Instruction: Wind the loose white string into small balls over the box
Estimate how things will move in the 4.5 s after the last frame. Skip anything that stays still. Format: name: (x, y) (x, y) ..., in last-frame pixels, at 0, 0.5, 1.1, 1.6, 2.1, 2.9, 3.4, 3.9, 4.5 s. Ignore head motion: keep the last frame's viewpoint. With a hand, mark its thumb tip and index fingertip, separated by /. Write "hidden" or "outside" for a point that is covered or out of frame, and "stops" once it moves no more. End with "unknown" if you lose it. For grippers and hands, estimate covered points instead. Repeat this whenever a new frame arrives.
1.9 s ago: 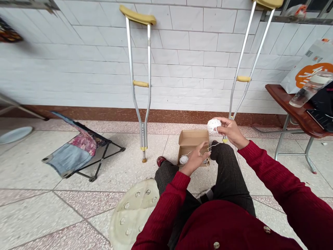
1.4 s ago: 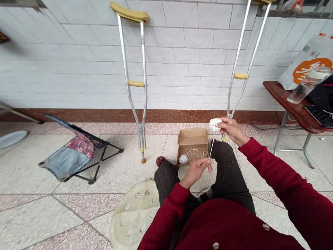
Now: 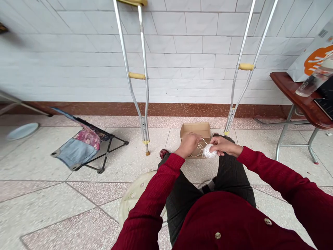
white string ball: (210, 151) (210, 125) (210, 150) (208, 131) (207, 133) (207, 125) (208, 137) (209, 130) (214, 118)
left hand: (201, 140)/(202, 144) (209, 141)/(209, 148) (202, 142)/(202, 147) (208, 143)/(210, 149) (201, 150)/(201, 156) (206, 140)/(208, 145) (200, 143)/(203, 145) (206, 143)/(207, 147) (202, 148)/(203, 151)
right hand: (210, 149)/(211, 145) (209, 125)/(214, 123) (210, 148)/(211, 145) (208, 130)/(207, 129) (209, 131)/(206, 132) (210, 124)/(209, 124) (208, 135)/(208, 136) (209, 130)/(211, 128) (216, 117)/(215, 115)

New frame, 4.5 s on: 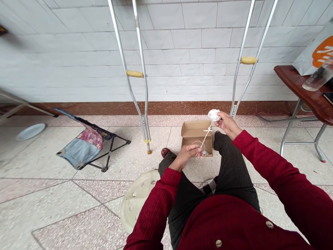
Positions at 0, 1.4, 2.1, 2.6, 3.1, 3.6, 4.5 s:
white string ball: (214, 115) (204, 106) (207, 112) (212, 107) (204, 114) (208, 108) (211, 109)
loose white string: (202, 147) (200, 146) (193, 135) (196, 143) (197, 147) (203, 148) (203, 151)
left hand: (202, 147)/(203, 150) (202, 133)/(198, 125) (187, 122)/(189, 122) (197, 132)/(201, 131) (201, 143)/(199, 138) (204, 136)/(208, 138) (205, 149)/(208, 156)
right hand: (216, 114)/(215, 112) (206, 103)/(205, 103) (210, 109)/(209, 110) (216, 104)/(215, 105) (206, 112)/(204, 110) (210, 108)/(208, 106) (211, 108)/(209, 106)

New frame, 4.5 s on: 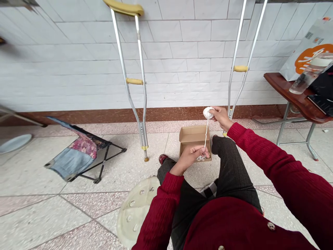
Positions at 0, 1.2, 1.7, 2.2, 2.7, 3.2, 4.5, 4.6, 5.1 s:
white string ball: (209, 112) (205, 122) (204, 131) (205, 141) (204, 125) (206, 150) (205, 121) (203, 133) (208, 131)
loose white string: (204, 151) (202, 148) (201, 151) (199, 150) (197, 149) (196, 148) (201, 155) stops
left hand: (205, 149)/(209, 155) (204, 140)/(207, 146) (201, 147)/(203, 153) (201, 135)/(200, 141) unknown
right hand: (209, 112)/(207, 110) (205, 120)/(205, 120) (205, 130)/(204, 128) (204, 143)/(208, 138) (205, 122)/(206, 123) (204, 146)/(206, 144) (207, 117)/(206, 118) (204, 129)/(204, 130) (206, 130)/(212, 127)

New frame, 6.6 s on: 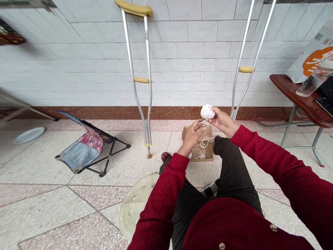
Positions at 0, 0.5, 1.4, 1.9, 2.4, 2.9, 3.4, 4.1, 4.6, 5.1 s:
white string ball: (208, 112) (216, 97) (214, 107) (214, 113) (213, 142) (214, 119) (218, 114) (211, 110) (213, 109) (215, 109)
loose white string: (202, 146) (204, 152) (209, 149) (211, 152) (202, 150) (210, 144) (214, 151) (205, 145) (210, 144) (208, 147)
left hand: (205, 127)/(204, 123) (205, 146)/(207, 150) (212, 136)/(215, 141) (214, 146)/(217, 153) (203, 136)/(203, 140) (214, 136)/(216, 136) (217, 147)/(220, 150) (206, 131)/(205, 125) (214, 133)/(213, 133) (212, 138)/(211, 138)
right hand: (210, 108)/(208, 109) (219, 93)/(217, 93) (215, 103)/(214, 104) (215, 108)/(215, 110) (213, 134)/(212, 134) (217, 115)/(214, 116) (220, 110)/(218, 110) (212, 106)/(211, 107) (215, 105)/(213, 106) (218, 106)/(217, 107)

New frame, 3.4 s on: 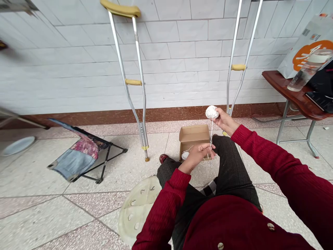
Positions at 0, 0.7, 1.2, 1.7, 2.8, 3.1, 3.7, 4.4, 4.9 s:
white string ball: (212, 112) (204, 109) (206, 108) (209, 108) (224, 151) (212, 135) (214, 116) (206, 114) (214, 113)
loose white string: (210, 150) (201, 144) (205, 143) (203, 146) (201, 156) (199, 153) (201, 146) (206, 141) (205, 145)
left hand: (212, 145)/(215, 148) (201, 131)/(200, 124) (208, 132)/(207, 132) (207, 137)/(206, 137) (207, 144)/(206, 150) (202, 143)/(202, 149) (202, 143)/(204, 147) (208, 135)/(210, 136) (207, 142)/(208, 142)
right hand: (213, 109)/(212, 109) (206, 105)/(204, 106) (208, 104)/(207, 105) (211, 105)/(211, 106) (221, 149)/(217, 153) (214, 131)/(209, 130) (217, 114)/(216, 112) (210, 110)/(209, 111) (216, 111)/(216, 111)

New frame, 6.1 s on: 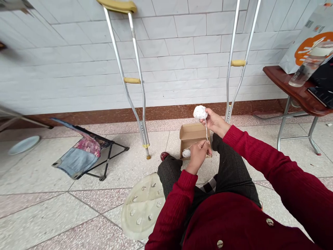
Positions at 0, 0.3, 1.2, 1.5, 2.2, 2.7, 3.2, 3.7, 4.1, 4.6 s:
white string ball: (200, 113) (208, 121) (211, 149) (208, 130) (208, 144) (208, 128) (208, 121) (210, 118) (213, 117) (217, 111)
loose white string: (207, 142) (199, 147) (201, 149) (200, 150) (198, 150) (205, 151) (198, 144) (198, 144) (195, 145) (186, 142)
left hand: (209, 140)/(210, 144) (196, 137)/(197, 140) (205, 138)/(204, 144) (207, 136)/(206, 143) (203, 140)/(203, 144) (207, 141)/(208, 143) (197, 133)/(197, 131) (198, 135)/(199, 136) (191, 141)/(192, 141) (177, 140)/(179, 140)
right hand: (203, 110)/(201, 110) (210, 119)/(207, 117) (211, 146)/(210, 145) (208, 131)/(211, 127) (208, 139)/(207, 138) (208, 125)/(207, 126) (209, 117)/(209, 118) (212, 114)/(212, 114) (214, 115)/(214, 114) (220, 109)/(219, 109)

